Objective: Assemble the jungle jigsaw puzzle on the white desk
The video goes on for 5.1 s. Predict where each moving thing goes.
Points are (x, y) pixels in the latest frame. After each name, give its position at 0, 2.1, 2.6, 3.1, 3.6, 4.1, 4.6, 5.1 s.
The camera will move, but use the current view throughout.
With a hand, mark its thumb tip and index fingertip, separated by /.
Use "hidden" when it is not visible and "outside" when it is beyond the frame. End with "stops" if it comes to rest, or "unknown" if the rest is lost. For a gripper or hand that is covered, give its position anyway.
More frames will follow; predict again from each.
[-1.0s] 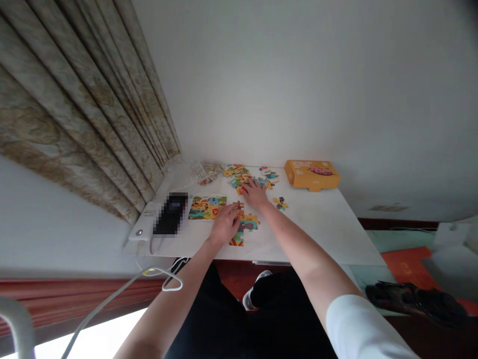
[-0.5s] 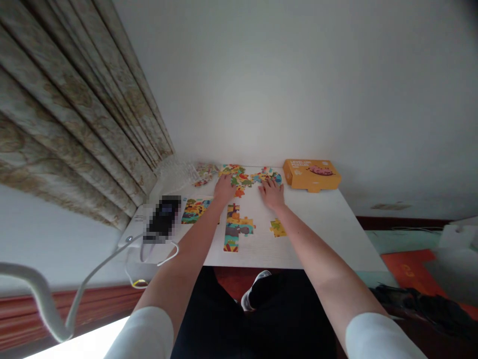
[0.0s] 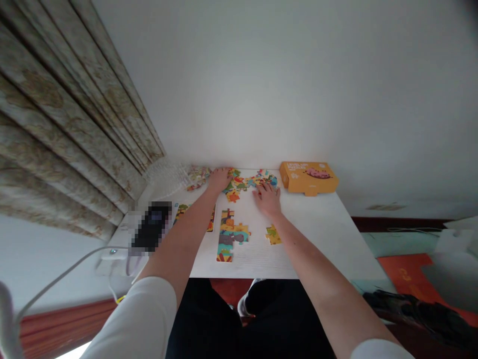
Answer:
teal and green puzzle piece: hidden (229, 172) (246, 168) (227, 232) stops
green and yellow puzzle piece: hidden (264, 186) (261, 190) (255, 220) (254, 225) (257, 224) (244, 243) (241, 249)
left hand: (232, 176)/(229, 171) (232, 167)/(229, 167) (240, 166)/(240, 163) (226, 225)/(229, 221) (227, 229)/(231, 223) (238, 261)/(240, 236) (236, 262)/(238, 239) (235, 261)/(237, 240)
right hand: (255, 191)/(256, 186) (263, 190)/(267, 183) (262, 191)/(266, 189) (258, 222)/(260, 213) (255, 227)/(258, 221) (259, 224)/(260, 219) (243, 240)/(243, 236) (240, 258)/(238, 243)

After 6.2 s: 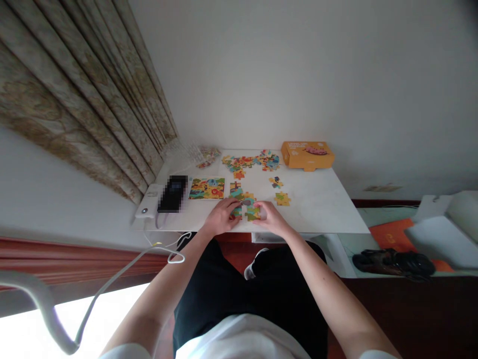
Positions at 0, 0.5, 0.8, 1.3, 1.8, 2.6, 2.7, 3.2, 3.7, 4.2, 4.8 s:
green and yellow puzzle piece: (252, 212) (254, 212) (254, 210) (254, 210) (254, 211) (256, 210) (258, 209) (258, 206) (258, 206) (258, 211) (268, 202)
left hand: (239, 216)/(243, 205) (241, 216)/(242, 201) (238, 206)/(238, 192) (238, 197)/(238, 188) (230, 201)/(235, 194) (236, 207)/(243, 201) (236, 208)/(243, 202) (235, 210)/(242, 204) (234, 210)/(242, 204) (234, 201)/(232, 190) (234, 200)/(233, 188)
right hand: (253, 221)/(253, 206) (255, 220)/(254, 206) (255, 218)/(255, 206) (256, 219)/(256, 205) (256, 219)/(255, 204) (257, 217)/(256, 205) (258, 216)/(257, 205) (259, 212)/(258, 202) (260, 212)/(259, 200) (259, 217)/(258, 206) (271, 208)/(268, 199)

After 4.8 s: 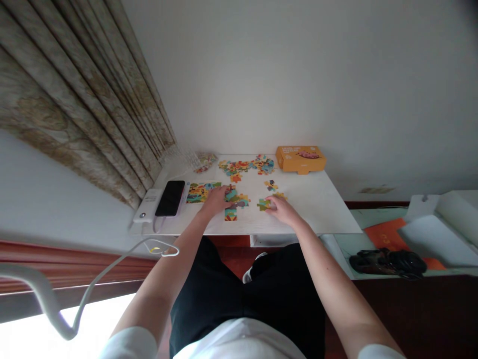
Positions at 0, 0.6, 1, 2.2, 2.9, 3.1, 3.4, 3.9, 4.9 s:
teal and green puzzle piece: (231, 194) (242, 209) (241, 211) stops
green and yellow puzzle piece: (264, 204) (265, 201) (265, 201) (261, 205) (260, 210) (254, 213) stops
left hand: (230, 203)/(230, 192) (238, 220)/(240, 208) (236, 221)/(237, 205) (236, 221)/(242, 212) (236, 220)/(243, 215) (236, 220)/(243, 215) (236, 220)/(243, 215) (236, 220)/(242, 215) (248, 220)/(252, 215)
right hand: (266, 210)/(264, 202) (245, 210)/(244, 204) (245, 211)/(244, 207) (253, 211)/(251, 205) (261, 216)/(257, 207) (258, 219)/(253, 212) (256, 219)/(250, 214) (256, 218)/(250, 215) (277, 201)/(281, 194)

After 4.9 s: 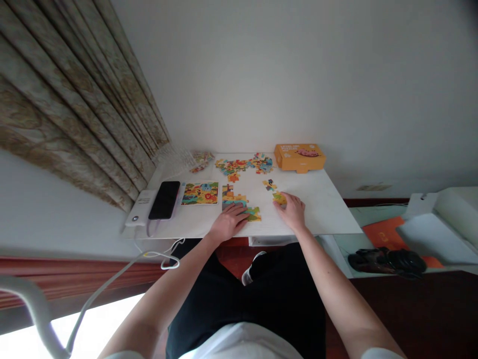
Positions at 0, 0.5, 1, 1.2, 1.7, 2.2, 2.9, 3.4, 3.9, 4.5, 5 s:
yellow puzzle piece: (280, 198) (281, 199) (281, 199) (281, 199) (281, 199) (281, 199) (281, 199) (280, 196) (280, 201) (267, 212) (263, 212)
right hand: (276, 201)/(280, 194) (253, 196)/(258, 197) unknown

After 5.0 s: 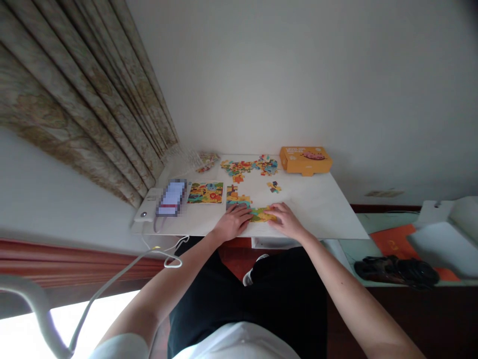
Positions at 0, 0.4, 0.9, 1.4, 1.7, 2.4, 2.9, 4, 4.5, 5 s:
yellow puzzle piece with dark blue bird: (274, 186) (274, 186) (274, 186) (274, 186) (272, 186) (273, 191) (274, 190) (258, 199) (258, 202) (258, 205)
left hand: (247, 222)/(254, 217) (261, 227)/(267, 221) (259, 226)/(268, 220) (241, 219)/(246, 211) (242, 220)/(245, 214) (241, 220)/(244, 215) (244, 221)/(247, 213) (249, 222)/(252, 212) (252, 227)/(255, 213) (252, 228)/(256, 215)
right hand: (268, 220)/(262, 213) (269, 220)/(262, 213) (269, 219)/(264, 211) (278, 198)/(279, 191) (269, 193)/(271, 178) (272, 201)/(273, 188) (270, 195)/(275, 187) (256, 203)/(254, 198) (257, 207)/(254, 201) (257, 208)/(255, 204)

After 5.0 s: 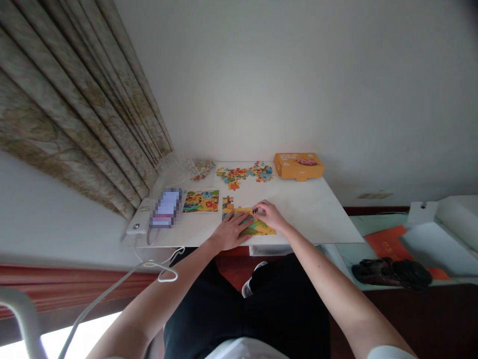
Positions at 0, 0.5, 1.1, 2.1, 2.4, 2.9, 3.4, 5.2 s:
left hand: (250, 236)/(254, 222) (245, 232)/(250, 219) (232, 197)/(236, 192) (227, 167)/(229, 167) (233, 173)/(236, 171) (240, 183)/(241, 176) (239, 177)/(240, 171) (253, 232)/(256, 221)
right hand: (254, 215)/(252, 211) (233, 184)/(233, 179) (244, 179)/(244, 175) (253, 182)/(256, 178) (251, 184)/(252, 180) (252, 182)/(255, 177) (254, 182)/(257, 177) (248, 169)/(250, 165)

